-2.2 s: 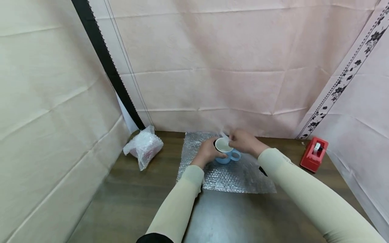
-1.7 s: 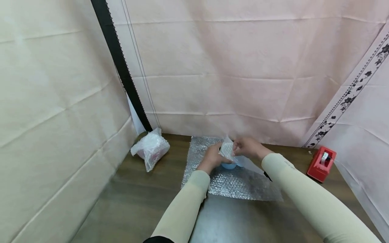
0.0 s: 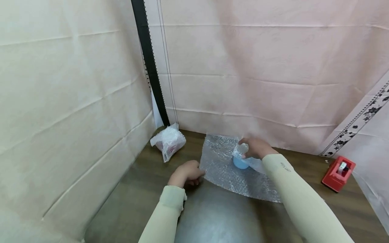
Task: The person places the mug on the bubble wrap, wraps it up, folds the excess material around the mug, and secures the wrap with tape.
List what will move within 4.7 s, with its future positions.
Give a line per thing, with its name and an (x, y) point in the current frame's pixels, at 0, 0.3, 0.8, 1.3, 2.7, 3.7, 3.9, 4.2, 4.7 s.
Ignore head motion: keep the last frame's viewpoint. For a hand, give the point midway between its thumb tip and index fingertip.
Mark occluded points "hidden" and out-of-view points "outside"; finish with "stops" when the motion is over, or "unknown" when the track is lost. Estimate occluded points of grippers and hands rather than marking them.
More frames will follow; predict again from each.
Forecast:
bubble wrap sheet: (237, 170) (241, 170) (248, 168) stops
left hand: (201, 176) (209, 163) (227, 148) (238, 144) (230, 146) (240, 147) (239, 151) (238, 153) (239, 154)
right hand: (239, 151) (239, 152) (239, 151) (241, 149) (236, 152) (244, 147) (245, 146) (247, 147) unknown

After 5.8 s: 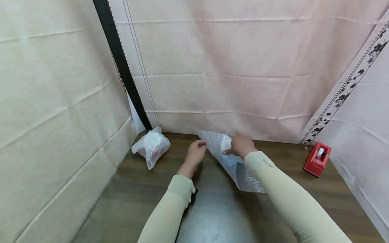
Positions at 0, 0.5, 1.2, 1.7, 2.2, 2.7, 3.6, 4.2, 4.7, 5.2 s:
bubble wrap sheet: (232, 161) (227, 158) (225, 155) (228, 157) (233, 158) (233, 157) (235, 156) (231, 155) (238, 151) (238, 150)
left hand: (207, 145) (195, 147) (197, 143) (212, 140) (225, 145) (223, 142) (225, 144) (223, 148) (226, 151) (227, 151)
right hand: (228, 155) (228, 154) (225, 147) (224, 147) (224, 147) (225, 148) (229, 149) (229, 149) (262, 137) (251, 131)

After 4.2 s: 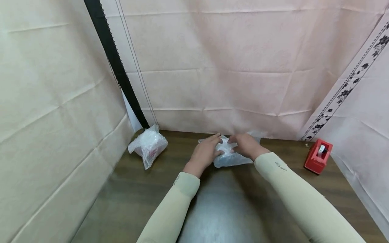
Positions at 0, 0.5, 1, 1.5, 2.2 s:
bubble wrap sheet: (230, 153) (237, 150) (238, 148) (235, 150) (226, 152)
right hand: (228, 148) (261, 134) (250, 129) (238, 137) (226, 143)

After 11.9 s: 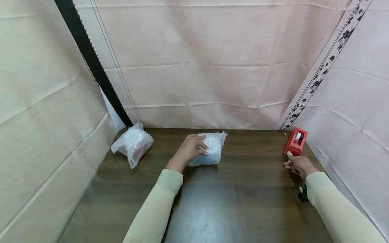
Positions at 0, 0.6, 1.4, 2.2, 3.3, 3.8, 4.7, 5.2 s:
piece of clear tape: (289, 155) (226, 130) (200, 134) hidden hidden hidden hidden hidden
right hand: (284, 158) (226, 131) (201, 136) (201, 136) (205, 137) (215, 140) (219, 148) (219, 150)

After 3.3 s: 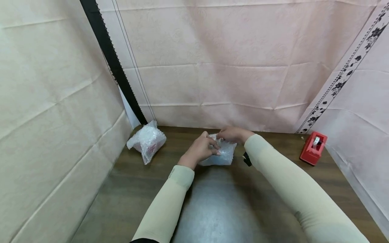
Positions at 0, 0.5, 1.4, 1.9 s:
right hand: (216, 137) (227, 141) (230, 149) (231, 151)

